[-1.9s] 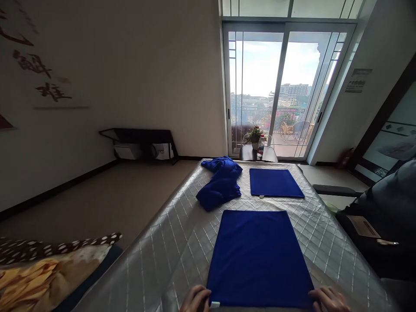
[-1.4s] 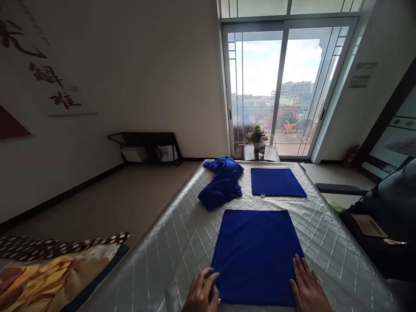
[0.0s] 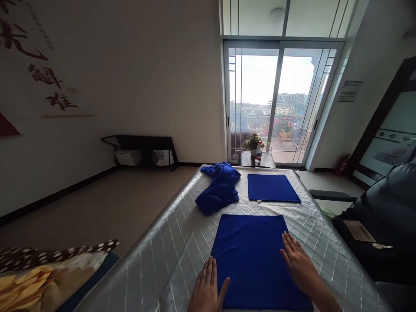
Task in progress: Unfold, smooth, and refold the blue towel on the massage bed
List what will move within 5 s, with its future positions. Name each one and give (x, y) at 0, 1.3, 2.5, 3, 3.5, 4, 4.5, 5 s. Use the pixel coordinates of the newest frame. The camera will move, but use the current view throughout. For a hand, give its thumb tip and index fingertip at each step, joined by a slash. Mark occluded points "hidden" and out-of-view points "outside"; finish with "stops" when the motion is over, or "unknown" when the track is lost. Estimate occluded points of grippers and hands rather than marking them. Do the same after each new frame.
left hand: (224, 279)/(218, 258) (226, 252)/(220, 236) (234, 224)/(228, 215) (231, 224)/(226, 215) (232, 226)/(227, 215) (260, 224)/(254, 214) (260, 227)/(256, 216) (237, 224)/(231, 214)
right hand: (281, 253)/(281, 237) (278, 242)/(278, 229) (276, 229)/(277, 218) unknown

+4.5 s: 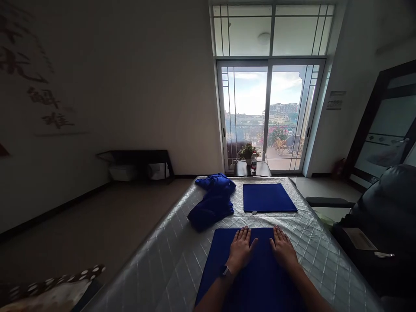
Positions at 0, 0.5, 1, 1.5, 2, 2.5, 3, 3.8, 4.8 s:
left hand: (255, 240)/(252, 229) (231, 238)/(225, 228) (220, 234)/(218, 226) (213, 233)/(217, 225) (215, 239)/(221, 228) (240, 242)/(246, 231) (263, 242)/(259, 230) (234, 237)/(228, 227) (274, 248)/(270, 233)
right hand: (272, 241)/(274, 229) (272, 241)/(274, 229) (275, 241)/(276, 229) (274, 238)/(273, 227) (272, 240)/(274, 229) (271, 240)/(274, 229) (272, 241)/(275, 229) (272, 240)/(275, 229) (273, 249)/(273, 235)

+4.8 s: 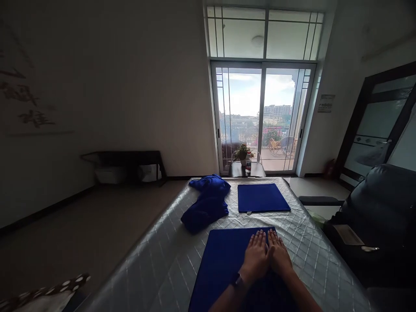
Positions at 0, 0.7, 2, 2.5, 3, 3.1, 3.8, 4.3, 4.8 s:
left hand: (268, 247)/(264, 233) (225, 249)/(219, 236) (274, 266)/(272, 248) (235, 262)/(230, 244) (232, 260)/(226, 244) (232, 260)/(226, 244) (239, 258)/(233, 241) (254, 285)/(252, 260) (218, 291)/(213, 268)
right hand: (267, 248)/(267, 234) (266, 245)/(268, 233) (271, 262)/(268, 246) (268, 258)/(270, 243) (269, 263)/(271, 247) (270, 268)/(272, 251) (273, 277)/(273, 259) (273, 278)/(273, 259) (274, 288)/(274, 268)

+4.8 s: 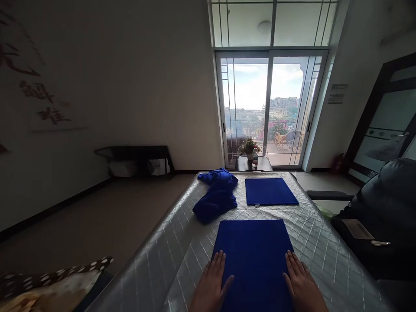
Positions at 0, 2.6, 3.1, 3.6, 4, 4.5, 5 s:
left hand: (232, 276)/(226, 255) (232, 293)/(230, 273) unknown

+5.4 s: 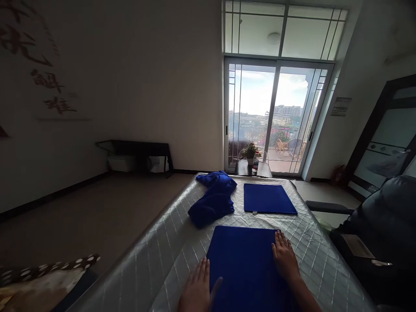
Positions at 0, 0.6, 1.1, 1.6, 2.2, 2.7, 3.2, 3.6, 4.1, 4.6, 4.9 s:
left hand: (219, 279)/(210, 261) (270, 246)/(265, 234) (227, 241)/(220, 228) (227, 241)/(220, 229) (226, 240)/(219, 229) (226, 240)/(219, 228) (226, 239)/(219, 228) (226, 240)/(219, 229) (227, 241)/(219, 230) (275, 243)/(272, 230) (271, 241)/(268, 229)

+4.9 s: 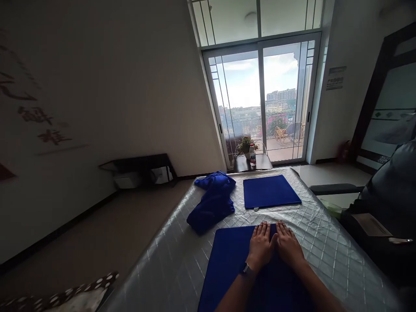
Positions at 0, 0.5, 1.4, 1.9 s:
left hand: (275, 237)/(271, 225) (236, 238)/(233, 225) (229, 236)/(223, 226) (215, 231)/(220, 227)
right hand: (278, 238)/(276, 225) (277, 237)/(276, 224) (276, 238)/(275, 225) (280, 228)/(277, 222)

